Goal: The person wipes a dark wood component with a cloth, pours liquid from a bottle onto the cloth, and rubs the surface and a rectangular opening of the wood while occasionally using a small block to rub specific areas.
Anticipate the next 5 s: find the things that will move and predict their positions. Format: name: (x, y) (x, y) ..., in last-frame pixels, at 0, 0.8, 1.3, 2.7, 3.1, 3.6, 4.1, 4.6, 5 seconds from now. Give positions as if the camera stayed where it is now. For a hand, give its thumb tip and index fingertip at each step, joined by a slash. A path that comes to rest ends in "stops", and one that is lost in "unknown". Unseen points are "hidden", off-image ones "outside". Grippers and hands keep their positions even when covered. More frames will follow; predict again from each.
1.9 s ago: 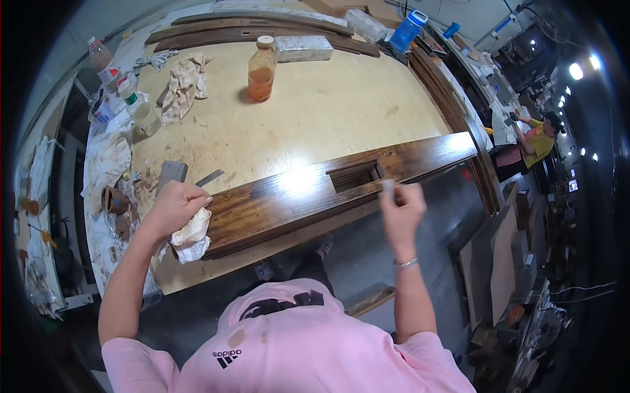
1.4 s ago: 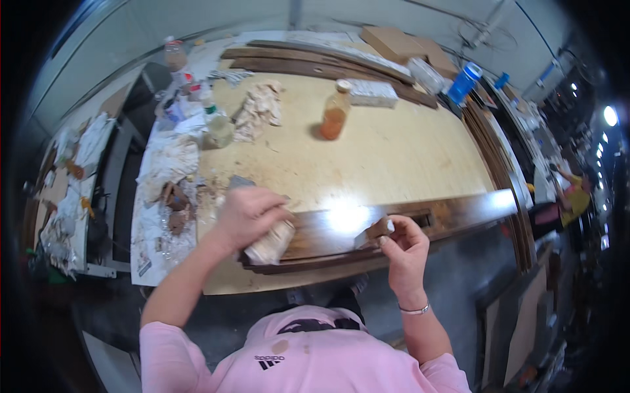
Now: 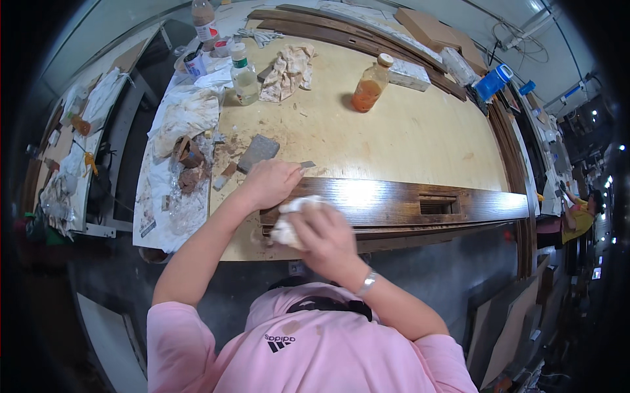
crumpled white wiping cloth: (292, 222) (488, 229) (451, 188) (450, 187) stops
thin metal scraper blade: (305, 165) (305, 165) (296, 167) (292, 215) (291, 217) (299, 211) (308, 216) (292, 220) (275, 208)
left hand: (301, 170)/(294, 175) (296, 174)/(291, 177) (282, 174)/(282, 170) (267, 215)/(288, 210) (270, 218)/(287, 212) (282, 212)/(297, 205) (290, 212)/(305, 209) (273, 219)/(289, 213) (259, 214)/(274, 204)
right hand: (296, 238)/(295, 213) (492, 228)/(494, 218) (440, 191)/(444, 185) (441, 189)/(445, 182) unknown

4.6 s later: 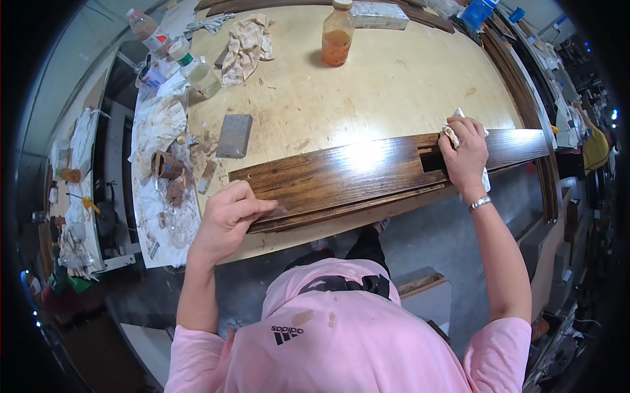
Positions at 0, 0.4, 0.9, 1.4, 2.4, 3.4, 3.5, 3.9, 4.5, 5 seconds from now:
crumpled white wiping cloth: (454, 135) (454, 133) (456, 136) (456, 133) (487, 166) (487, 172) stops
small brown and white sanding block: (206, 176) (206, 176) (209, 174) (201, 191) (475, 135) (471, 144) stops
thin metal scraper blade: (276, 210) (257, 201) (226, 206) stops
left hand: (257, 213)/(271, 203) (243, 210)/(254, 197) (217, 189)/(213, 181) (204, 202)/(194, 191) (580, 243)/(582, 237) (569, 221)/(567, 215) (568, 219)/(566, 214) (510, 216)/(513, 217) (509, 249)/(509, 247) (513, 232)/(514, 230)
right hand: (445, 135)/(450, 127) (447, 135)/(451, 125) (450, 137)/(452, 128) (448, 138)/(450, 129) (484, 142)/(472, 129) (478, 153)/(471, 140) (477, 157)/(470, 145) (478, 154)/(469, 143) (476, 152)/(469, 141) (476, 157)/(469, 144)

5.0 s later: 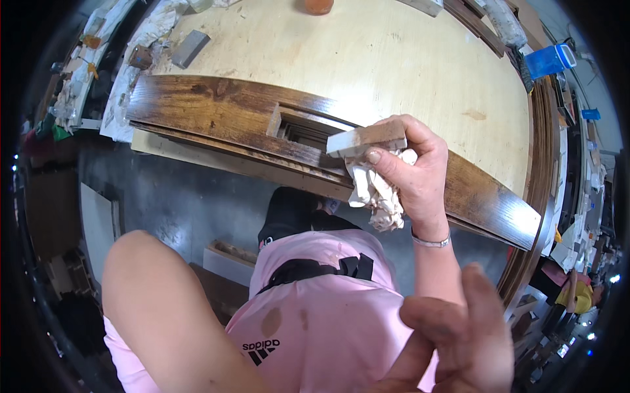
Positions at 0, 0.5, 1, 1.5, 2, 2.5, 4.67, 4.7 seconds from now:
crumpled white wiping cloth: (376, 189) (377, 191) (364, 236) (183, 312) (157, 244) (280, 175) (165, 124) (176, 128)
small brown and white sanding block: (366, 139) (361, 139) (320, 207) (176, 128) (132, 136) (156, 137) (121, 100) (120, 103)
left hand: (338, 298)/(328, 295) (328, 217)/(312, 219) (289, 205)/(303, 196) (159, 152)/(169, 128) (132, 152)/(129, 139) (162, 149)/(148, 127) (128, 92)/(131, 87) (126, 97)/(129, 92)
right hand: (368, 155)/(369, 133) (362, 155)/(363, 132) (329, 213)/(313, 169) (154, 324)/(137, 287) (143, 260)/(141, 239) (287, 165)/(284, 84) (159, 127)/(149, 107) (167, 129)/(157, 109)

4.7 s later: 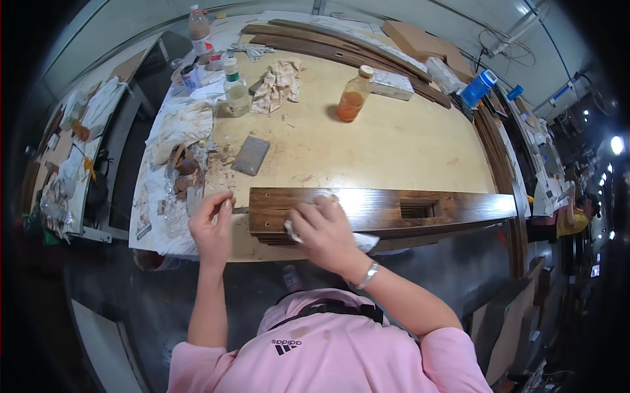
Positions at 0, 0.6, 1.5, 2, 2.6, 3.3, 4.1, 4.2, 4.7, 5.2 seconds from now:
crumpled white wiping cloth: (323, 226) (433, 226) (463, 226) (470, 223) (492, 219) (517, 217) (502, 215) (503, 214) (498, 230) (447, 314)
small brown and white sanding block: (219, 208) hidden hidden hidden hidden hidden hidden hidden (191, 199) hidden
left hand: (227, 201)/(230, 196) (299, 190)/(297, 183) (288, 186)/(282, 189) (286, 187)/(282, 188) (284, 186)/(278, 189) (275, 188)/(270, 190) (305, 193)/(297, 195) (299, 190)/(295, 188) (203, 210)/(202, 207) (232, 216)/(229, 211)
right hand: (300, 230)/(295, 213) (424, 232)/(423, 221) (450, 211)/(452, 210) (474, 218)/(478, 223) (495, 215)/(497, 221) (524, 210)/(525, 212) (499, 224)/(507, 207) (500, 223)/(505, 205) (506, 230)/(510, 217) (452, 314)/(457, 305)

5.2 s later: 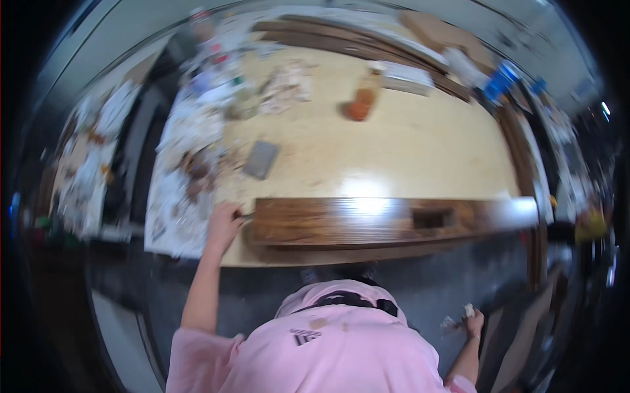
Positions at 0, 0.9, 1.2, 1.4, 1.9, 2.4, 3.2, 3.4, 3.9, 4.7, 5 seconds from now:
crumpled white wiping cloth: (460, 317) (515, 240) (515, 238) stops
thin metal scraper blade: (245, 216) (519, 214) (528, 213) (528, 215) (529, 213) (529, 209) (531, 213) (531, 213) (530, 215) (525, 222) (522, 226)
left hand: (241, 221)/(238, 217) (496, 212)/(501, 210) (508, 210)/(514, 209) (506, 213)/(512, 212) (508, 211)/(513, 210) (512, 205)/(514, 203) (516, 209)/(520, 208) (517, 211)/(521, 210) (517, 212)/(521, 211) (512, 218)/(517, 216) (509, 221)/(514, 222)
right hand: (465, 318)/(470, 309) (528, 218)/(525, 221) (523, 215)/(520, 220) stops

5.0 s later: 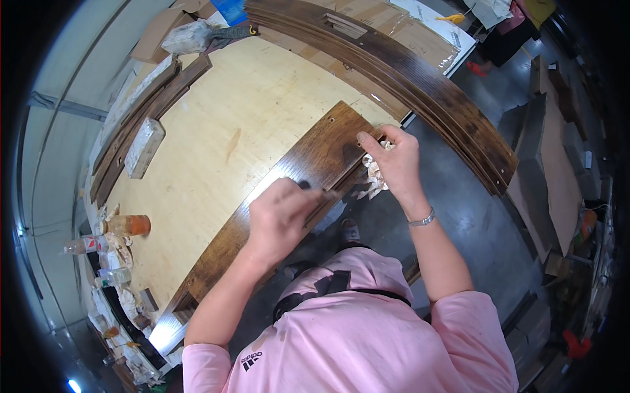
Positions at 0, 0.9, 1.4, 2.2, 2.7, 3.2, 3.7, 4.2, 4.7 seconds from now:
crumpled white wiping cloth: (375, 172) (388, 171) (403, 158) (230, 283) (169, 342) (159, 329) (167, 319) (164, 325) (168, 340)
thin metal scraper blade: (329, 196) (299, 209) (169, 321) (176, 340) (169, 354) stops
left hand: (307, 201)/(315, 194) (291, 219)/(288, 216) (175, 321)/(171, 321) (173, 340)/(172, 338) (168, 344)/(153, 332) (155, 317)/(155, 316) (168, 306)/(166, 304) (161, 312)/(159, 306) (169, 341)/(168, 341)
right hand: (359, 136)/(369, 140) (382, 127)/(384, 123) (409, 115)/(413, 118) (212, 271)/(215, 268) (174, 353)/(149, 320) (213, 306)/(179, 287) (213, 309)/(179, 290) stops

